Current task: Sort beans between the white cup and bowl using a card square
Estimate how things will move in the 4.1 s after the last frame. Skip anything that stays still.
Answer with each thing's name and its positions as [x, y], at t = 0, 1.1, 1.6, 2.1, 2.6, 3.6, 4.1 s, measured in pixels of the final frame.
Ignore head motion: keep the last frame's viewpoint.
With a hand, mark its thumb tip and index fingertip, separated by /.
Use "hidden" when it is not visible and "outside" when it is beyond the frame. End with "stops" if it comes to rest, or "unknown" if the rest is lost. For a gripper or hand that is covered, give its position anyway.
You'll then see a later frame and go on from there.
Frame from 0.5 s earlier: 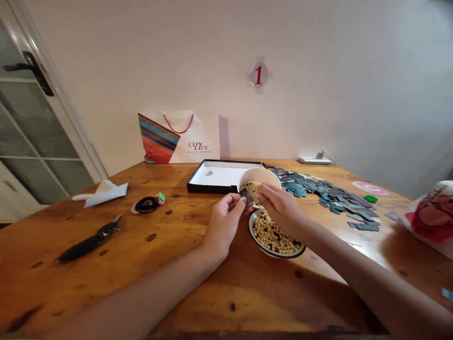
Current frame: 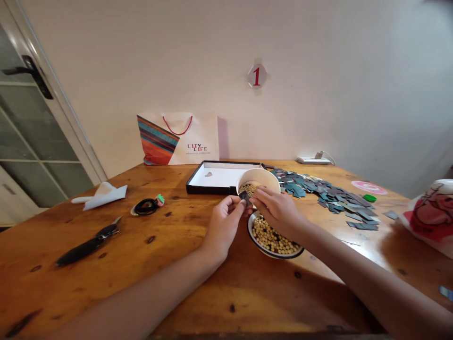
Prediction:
small dark card square: [244, 197] [244, 197] [245, 198] [230, 190] [223, 189] [253, 203] [248, 204]
left hand: [248, 200]/[246, 204] [248, 200]/[247, 205] [248, 201]/[247, 206] [233, 193]/[231, 197] [227, 191]/[224, 194] [248, 202]/[246, 191] [243, 197]/[240, 188]
right hand: [253, 200]/[257, 208] [253, 201]/[257, 208] [255, 199]/[258, 206] [264, 187]/[265, 191] [257, 202]/[251, 204] [262, 200]/[251, 196] [258, 203]/[252, 200]

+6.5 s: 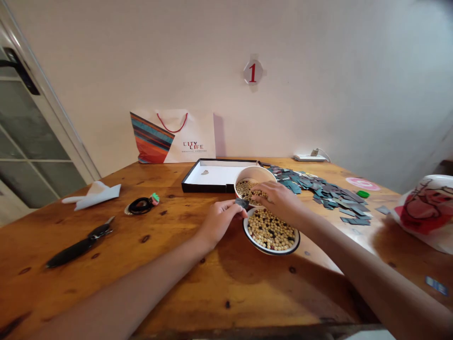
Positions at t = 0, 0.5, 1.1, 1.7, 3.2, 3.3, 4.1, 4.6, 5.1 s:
left hand: [241, 207]/[248, 217] [243, 208]/[253, 213] [243, 207]/[252, 214] [243, 207]/[252, 214] [251, 210]/[260, 204] stops
right hand: [254, 196]/[251, 194] [255, 201]/[248, 201] [262, 186]/[257, 185] [262, 187]/[256, 186] [249, 202]/[244, 204] [249, 202]/[244, 204] [251, 199]/[246, 200] stops

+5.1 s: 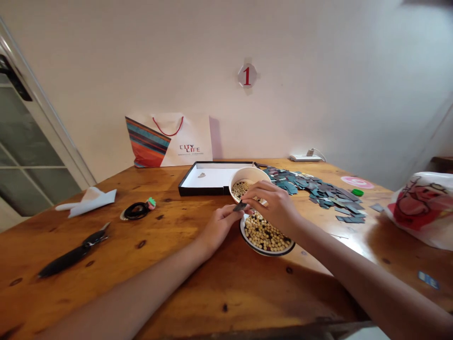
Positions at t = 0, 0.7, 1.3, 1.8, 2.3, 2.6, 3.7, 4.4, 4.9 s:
left hand: [246, 210]/[254, 208] [244, 208]/[253, 201] [247, 210]/[255, 197] [247, 209]/[254, 197] [247, 207]/[256, 199] [246, 207]/[253, 196] [240, 203]/[249, 199] [246, 202]/[254, 198] [249, 200]/[257, 201]
right hand: [246, 198]/[243, 200] [247, 200]/[243, 200] [245, 203]/[244, 203] [245, 204]/[243, 205] [250, 198]/[248, 200] [259, 190]/[256, 194] [247, 185]/[246, 188] [242, 210]/[245, 208] [240, 212]/[243, 211]

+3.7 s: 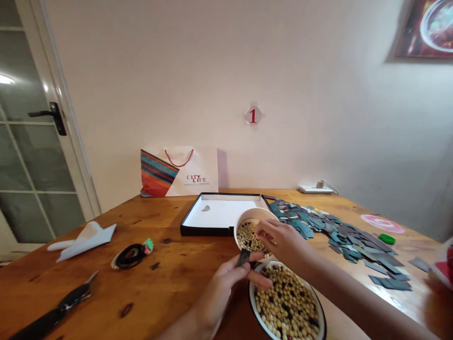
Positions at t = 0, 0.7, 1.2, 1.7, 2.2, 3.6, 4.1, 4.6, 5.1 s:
small dark card square: [243, 258] [246, 262] [245, 268] hidden hidden hidden [246, 267] [245, 264] [248, 259]
left hand: [251, 262]/[262, 254] [260, 264]/[268, 254] [262, 262]/[273, 261] unknown
right hand: [259, 234]/[257, 237] [254, 269]/[257, 266] [251, 273]/[255, 272] [248, 274]/[252, 274] [250, 274]/[255, 275] [255, 269]/[258, 273] [253, 271]/[257, 272] [254, 270]/[258, 272] [263, 253]/[270, 260]

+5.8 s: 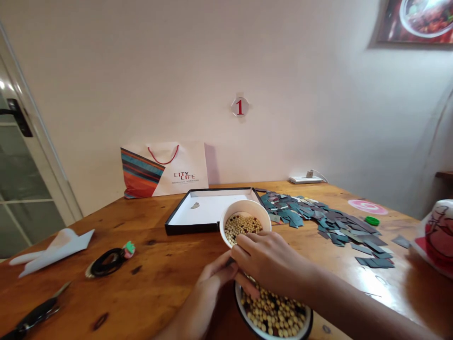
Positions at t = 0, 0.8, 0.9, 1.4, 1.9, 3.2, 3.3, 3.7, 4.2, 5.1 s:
small dark card square: [231, 262] [231, 261] [229, 261] [228, 261] [229, 259] [231, 253] [231, 252] [233, 255] [232, 256] [230, 262]
left hand: [243, 260]/[257, 254] [245, 261]/[257, 271] [244, 260]/[257, 273] [241, 260]/[247, 274] [243, 258]/[254, 278] [234, 256]/[251, 256] [234, 255]/[251, 254] [240, 259]/[254, 255] [238, 257]/[252, 260] [241, 262]/[251, 280]
right hand: [238, 261]/[243, 262] [238, 262]/[243, 264] [239, 262]/[244, 264] [238, 263]/[243, 263] [238, 261]/[241, 262] [245, 250]/[249, 254] [246, 244]/[251, 248] [242, 252]/[244, 254] [242, 254]/[244, 257] [239, 258]/[243, 261]

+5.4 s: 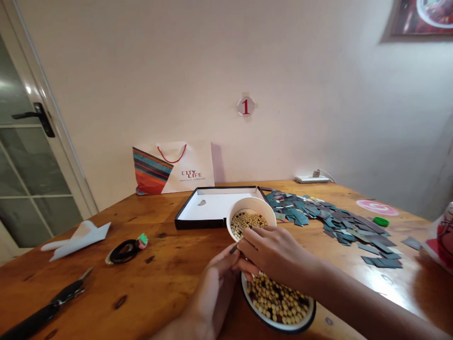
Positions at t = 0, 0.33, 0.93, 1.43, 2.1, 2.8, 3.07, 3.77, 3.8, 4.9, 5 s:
left hand: [242, 249]/[252, 262] [242, 249]/[253, 263] [245, 252]/[257, 262] [242, 251]/[260, 262] [238, 247]/[253, 249] [239, 248]/[250, 248] [238, 246]/[248, 247] [238, 249]/[243, 240] [238, 249]/[243, 239] [244, 250]/[249, 257] [243, 250]/[249, 254]
right hand: [246, 251]/[248, 253] [248, 251]/[250, 254] [252, 256]/[255, 261] [259, 240]/[265, 246] [256, 223]/[255, 227] unknown

